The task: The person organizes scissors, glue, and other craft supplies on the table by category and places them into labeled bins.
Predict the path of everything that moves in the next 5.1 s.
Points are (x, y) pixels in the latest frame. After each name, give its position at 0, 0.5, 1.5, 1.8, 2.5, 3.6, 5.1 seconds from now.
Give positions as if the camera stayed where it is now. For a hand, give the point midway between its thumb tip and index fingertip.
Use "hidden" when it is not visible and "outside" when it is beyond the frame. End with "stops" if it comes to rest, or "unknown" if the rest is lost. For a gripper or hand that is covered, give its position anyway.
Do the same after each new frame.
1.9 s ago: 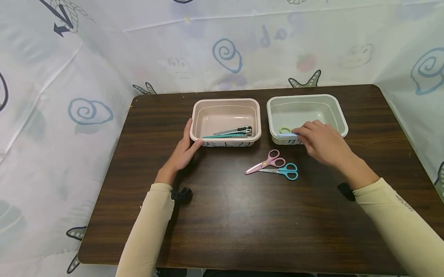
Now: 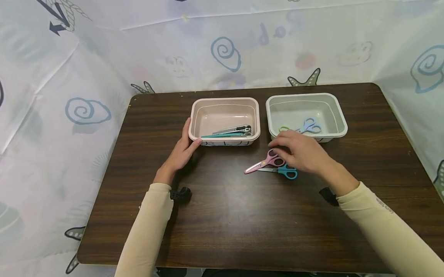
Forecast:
pink scissors: (265, 162) (262, 164) (257, 165) (254, 164) (285, 131) hidden hidden
right hand: (267, 149) (258, 162) (253, 163) (251, 162) (282, 132) (297, 129) (271, 172)

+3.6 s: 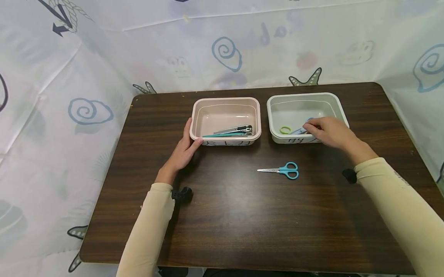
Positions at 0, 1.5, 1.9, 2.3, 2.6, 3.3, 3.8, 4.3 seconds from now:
teal-handled scissors: (281, 170) (280, 171) (280, 171) (280, 176) (281, 179) (276, 189) (294, 148) (309, 126)
right hand: (298, 129) (272, 172) (272, 173) (273, 177) (275, 179) (270, 190) (289, 150) (302, 127)

